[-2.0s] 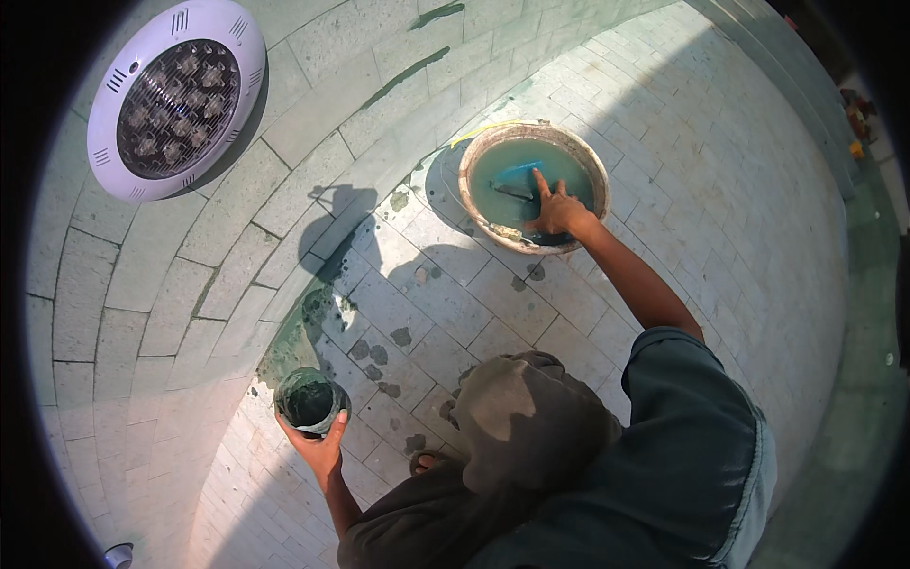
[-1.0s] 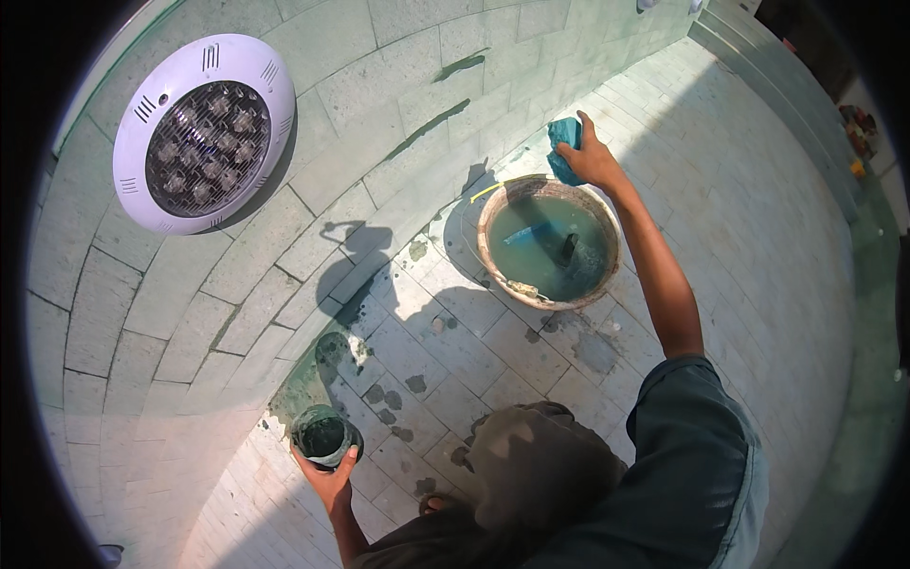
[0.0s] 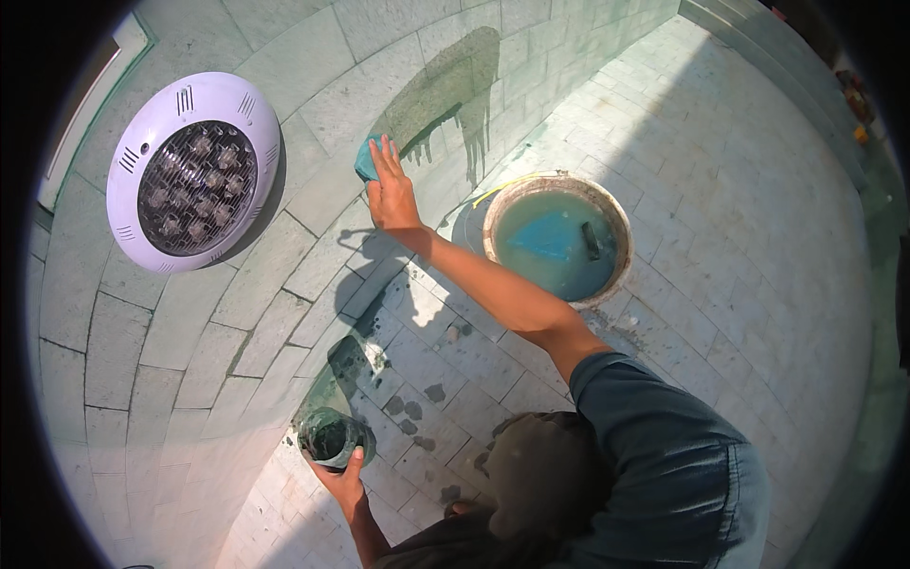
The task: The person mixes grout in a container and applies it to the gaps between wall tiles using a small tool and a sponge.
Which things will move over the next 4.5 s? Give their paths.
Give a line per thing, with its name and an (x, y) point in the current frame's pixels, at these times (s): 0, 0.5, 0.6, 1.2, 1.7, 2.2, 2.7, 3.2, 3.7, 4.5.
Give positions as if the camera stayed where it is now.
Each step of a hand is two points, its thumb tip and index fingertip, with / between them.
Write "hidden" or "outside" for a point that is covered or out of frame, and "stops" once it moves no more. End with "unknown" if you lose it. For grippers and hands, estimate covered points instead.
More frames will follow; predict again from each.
plastic container of green grout: (333, 438) (328, 455) (335, 446) (337, 441) (320, 459) (327, 450) (317, 460) (308, 486) (259, 511) (300, 561)
blue sponge: (370, 159) (497, 93) (500, 80) (364, 190) (320, 334) (530, 243) (533, 261) stops
small dark grout spreading tool: (590, 242) (590, 242) (590, 242) (590, 242) (590, 242) (590, 238) (590, 235) (572, 207) (399, 242) (302, 467)
left hand: (357, 449)/(307, 432) (350, 461)/(302, 449) (355, 455)/(308, 440) (356, 452)/(314, 431) (344, 466)/(293, 457) (342, 461)/(305, 449) (344, 471)/(297, 459) (332, 490)/(289, 476) (283, 521)/(236, 497) outside/(284, 549)
right hand: (374, 183)/(374, 142) (500, 94)/(523, 76) (500, 79)/(522, 62) (366, 210)/(380, 170) (338, 339)/(314, 308) (531, 222)/(519, 202) (603, 234)/(597, 226) (570, 213)/(574, 197) (421, 205)/(440, 212) (324, 444)/(310, 427)

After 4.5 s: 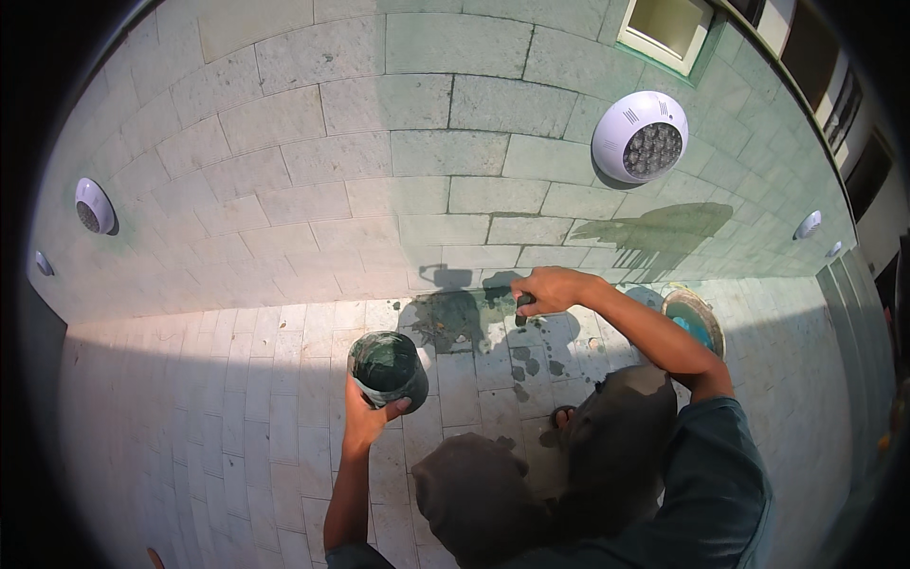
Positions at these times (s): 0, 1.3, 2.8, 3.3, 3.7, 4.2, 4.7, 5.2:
plastic container of green grout: (388, 371) (427, 256) (466, 274) (456, 257) (435, 253) (447, 261) (467, 270) (455, 262)
small dark grout spreading tool: (523, 304) (468, 285) (484, 262) (479, 232) (482, 189) (485, 224) (492, 260) (514, 186)
left hand: (410, 400)/(374, 350) (463, 286)/(409, 248) (476, 313)/(446, 237) (472, 293)/(433, 226) (465, 285)/(406, 229) (468, 295)/(421, 228) (473, 312)/(449, 233) (478, 297)/(427, 229)
right hand: (526, 312)/(521, 296) (475, 285)/(459, 285) (494, 279)/(481, 272) (489, 243)/(478, 239) (498, 197)/(478, 197) (499, 237)/(482, 225) (497, 272)/(483, 268) (532, 197)/(510, 194)

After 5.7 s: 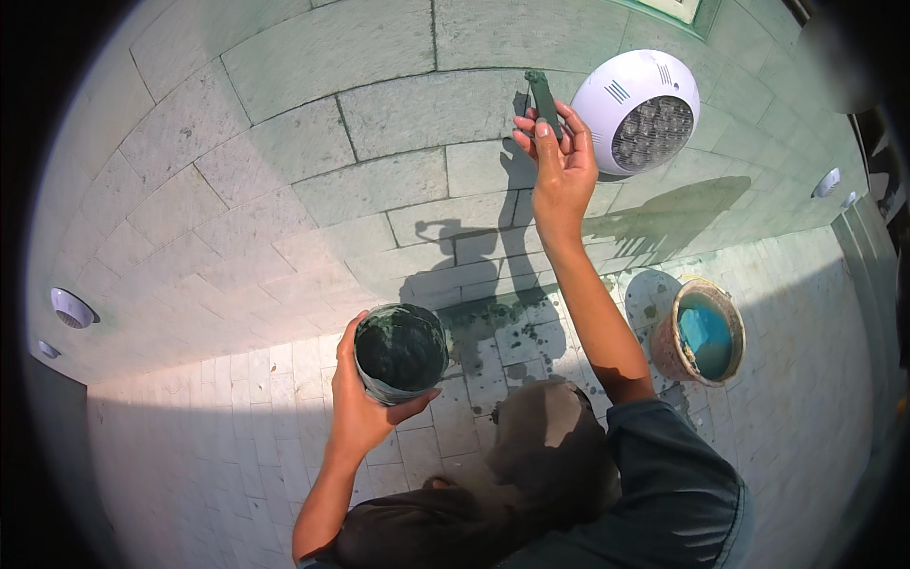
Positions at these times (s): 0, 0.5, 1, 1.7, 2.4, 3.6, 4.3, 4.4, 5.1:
plastic container of green grout: (400, 354) (389, 361) (390, 361) (389, 363) (394, 375) (385, 369) (380, 367) (382, 367) (409, 346)
small dark grout spreading tool: (543, 104) (480, 100) (471, 97) (443, 98) (545, 95) (469, 106) (523, 94) (530, 95) (474, 87)
left hand: (437, 392)/(363, 312) (430, 403)/(355, 321) (431, 403)/(356, 321) (436, 412)/(384, 336) (447, 428)/(379, 345) (443, 426)/(371, 342) (437, 421)/(366, 341) (438, 420)/(368, 341) (450, 403)/(367, 306)
right hand: (542, 125)/(549, 101) (485, 121)/(495, 89) (467, 119)/(479, 83) (456, 127)/(468, 81) (528, 114)/(550, 80) (464, 125)/(478, 92) (508, 112)/(535, 79) (512, 110)/(538, 78) (475, 93)/(480, 70)

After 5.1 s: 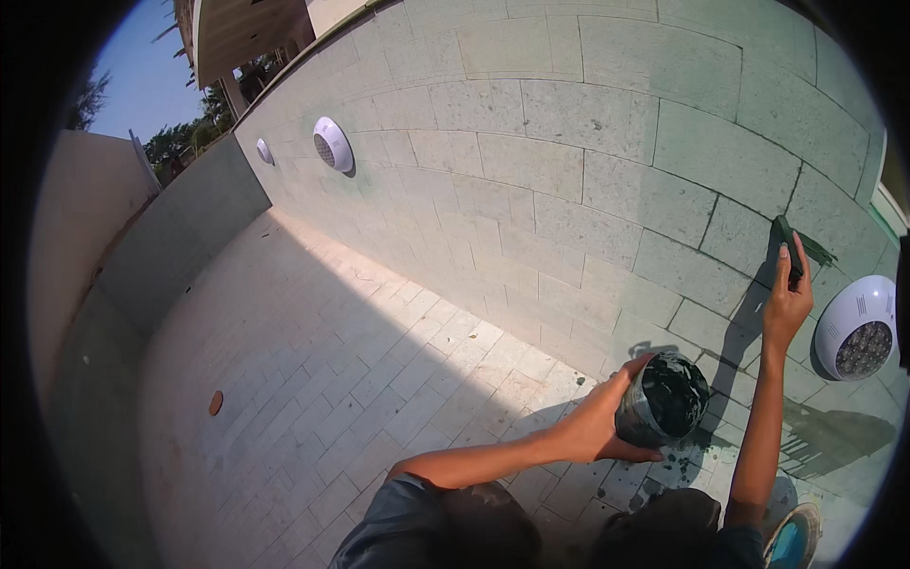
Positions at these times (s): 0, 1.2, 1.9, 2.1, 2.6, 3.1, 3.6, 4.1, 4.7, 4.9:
plastic container of green grout: (663, 400) (638, 381) (638, 374) (633, 374) (635, 380) (639, 383) (634, 380) (633, 380) (649, 381) (649, 377)
small dark grout spreading tool: (786, 246) (671, 387) (690, 361) (724, 315) (782, 233) (796, 249) (825, 288) (765, 247) (765, 248) (787, 241)
left hand: (655, 458)/(653, 352) (630, 426)/(636, 334) (640, 418)/(626, 331) (641, 420)/(624, 332) (640, 427)/(626, 337) (642, 432)/(631, 341) (639, 432)/(627, 338) (640, 435)/(623, 338) (651, 434)/(635, 332) (652, 431)/(635, 330)
right hand: (786, 252)/(794, 235) (683, 404)/(686, 380) (711, 352)/(688, 353) (755, 324)/(733, 306) (785, 272)/(791, 240) (792, 286)/(801, 255) (819, 303)/(832, 286) (755, 261)/(777, 236) (758, 260)/(771, 233) (777, 255)/(792, 228)

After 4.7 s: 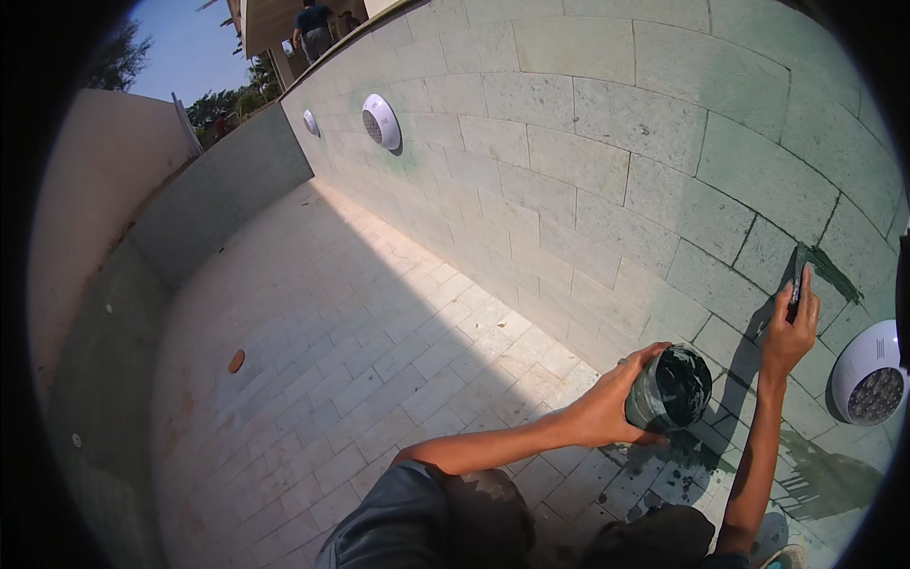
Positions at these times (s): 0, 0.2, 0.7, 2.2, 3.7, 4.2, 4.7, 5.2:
small dark grout spreading tool: (799, 277) (821, 273) (816, 294) (797, 277) (802, 260) (813, 281) (823, 286) (835, 308)
right hand: (791, 288)/(807, 263) (809, 287)/(827, 262) (807, 305)/(824, 282) (785, 279)/(803, 278) (797, 273)/(806, 270) (798, 288)/(815, 289) (815, 295)/(826, 299) (822, 316)/(836, 320)

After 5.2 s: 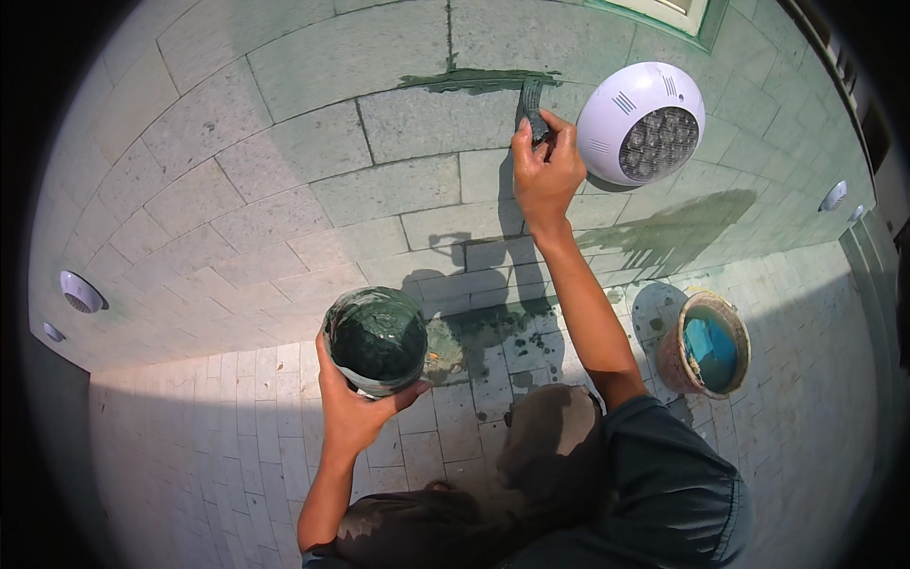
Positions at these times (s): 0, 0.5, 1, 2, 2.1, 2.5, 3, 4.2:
small dark grout spreading tool: (532, 108) (440, 122) (488, 28) (441, 106) (424, 98) (479, 94) (426, 98) (462, 107)
right hand: (520, 126)/(542, 118) (437, 142)/(457, 124) (488, 56)/(501, 21) (449, 130)/(442, 99) (446, 132)/(427, 102) (498, 133)/(478, 100) (456, 131)/(434, 100) (466, 130)/(470, 95)

